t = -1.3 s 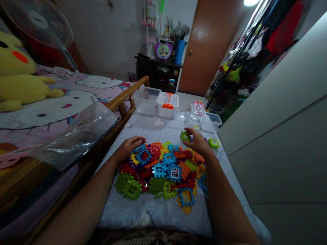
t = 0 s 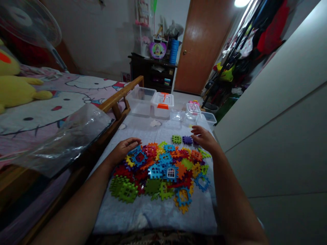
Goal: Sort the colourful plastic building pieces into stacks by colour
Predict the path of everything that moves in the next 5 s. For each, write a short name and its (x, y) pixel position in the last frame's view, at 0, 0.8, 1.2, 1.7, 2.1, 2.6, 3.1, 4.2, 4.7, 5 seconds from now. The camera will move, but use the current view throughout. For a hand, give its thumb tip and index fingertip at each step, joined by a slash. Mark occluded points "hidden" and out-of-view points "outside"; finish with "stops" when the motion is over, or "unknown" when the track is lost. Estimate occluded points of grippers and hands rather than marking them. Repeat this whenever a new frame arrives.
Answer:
right hand: (192, 136)/(191, 129) (178, 144)/(174, 134) (179, 142)/(176, 132) (186, 155)/(181, 150) (175, 155)/(175, 144) (175, 157)/(174, 145) (176, 158)/(174, 145) (186, 177)/(173, 157) (183, 173)/(172, 164) (187, 171)/(179, 158)

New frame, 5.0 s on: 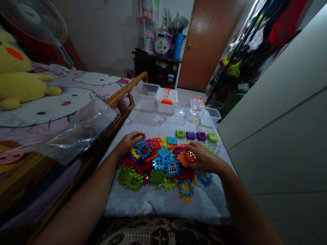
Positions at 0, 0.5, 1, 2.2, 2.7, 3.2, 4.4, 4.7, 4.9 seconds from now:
orange square piece: (184, 158) (186, 155) (184, 154) (168, 132) stops
right hand: (189, 164)/(182, 152) (192, 164)/(186, 151) (188, 162)/(177, 150) (168, 135)/(168, 128) (170, 131)/(170, 124) (168, 135)/(168, 128) (172, 149)/(171, 145) (176, 151)/(168, 140) (176, 152)/(168, 141)

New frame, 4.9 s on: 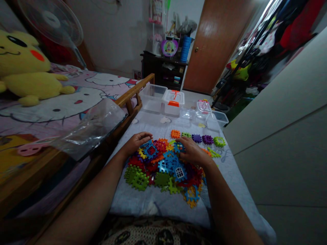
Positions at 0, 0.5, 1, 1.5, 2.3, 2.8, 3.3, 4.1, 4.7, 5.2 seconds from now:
blue piece with white window: (179, 172) (179, 172) (182, 151) (182, 143) (179, 147) (179, 147) (180, 142) (179, 143) (167, 128) (165, 132)
right hand: (182, 155)/(175, 143) (181, 181)/(177, 161) (185, 158)/(183, 156) (186, 138)/(183, 138) (188, 160)/(185, 145) (188, 157)/(183, 145) (179, 148)/(179, 137) (181, 148)/(177, 141) (169, 134)/(166, 123) (166, 136)/(164, 125)

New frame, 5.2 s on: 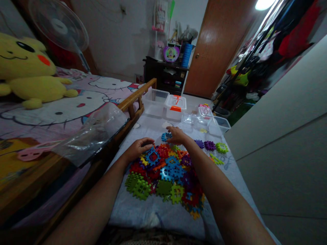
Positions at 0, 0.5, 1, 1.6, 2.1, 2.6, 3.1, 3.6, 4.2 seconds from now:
right hand: (168, 141)/(166, 129) (166, 143)/(163, 130) (166, 142)/(164, 129) (172, 138)/(169, 134) (166, 143)/(165, 132) (186, 141)/(184, 130) (185, 146)/(182, 131) (166, 143)/(164, 130) (177, 144)/(173, 131)

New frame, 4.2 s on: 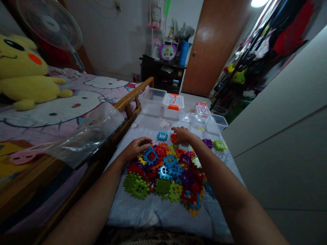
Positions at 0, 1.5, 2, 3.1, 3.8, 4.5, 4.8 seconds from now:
purple square piece: hidden hidden hidden (186, 158) (188, 157) (196, 158) (196, 158)
left hand: (152, 145)/(153, 142) (152, 146)/(153, 142) (152, 145)/(152, 142) (151, 145)/(152, 141) (160, 155)/(162, 148) (148, 141)/(149, 140) (150, 143)/(150, 142)
right hand: (176, 143)/(171, 130) (186, 142)/(181, 131) (185, 144)/(180, 131) (187, 162)/(184, 157) (194, 157)/(190, 153) (196, 163)/(194, 152) (195, 164)/(193, 154)

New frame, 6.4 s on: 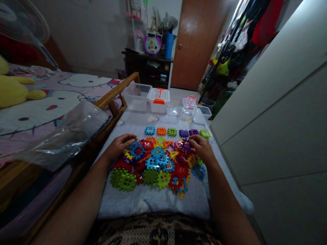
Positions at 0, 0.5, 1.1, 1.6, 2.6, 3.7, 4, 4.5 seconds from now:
purple square piece: (182, 146) (182, 146) (185, 144) (194, 131) stops
dark purple square piece: (186, 146) (182, 146) (185, 144) (194, 130) stops
left hand: (136, 140)/(137, 138) (136, 141)/(137, 139) (136, 141)/(137, 138) (136, 141)/(137, 139) (136, 141)/(137, 139) (137, 141)/(137, 138) (136, 140)/(137, 138) (146, 146)/(146, 138)
right hand: (190, 140)/(188, 140) (188, 142)/(186, 142) (186, 150)/(182, 139) (193, 136)/(191, 126) (196, 136)/(194, 125) (187, 145)/(187, 144) (190, 141)/(189, 143) (190, 141)/(189, 143)

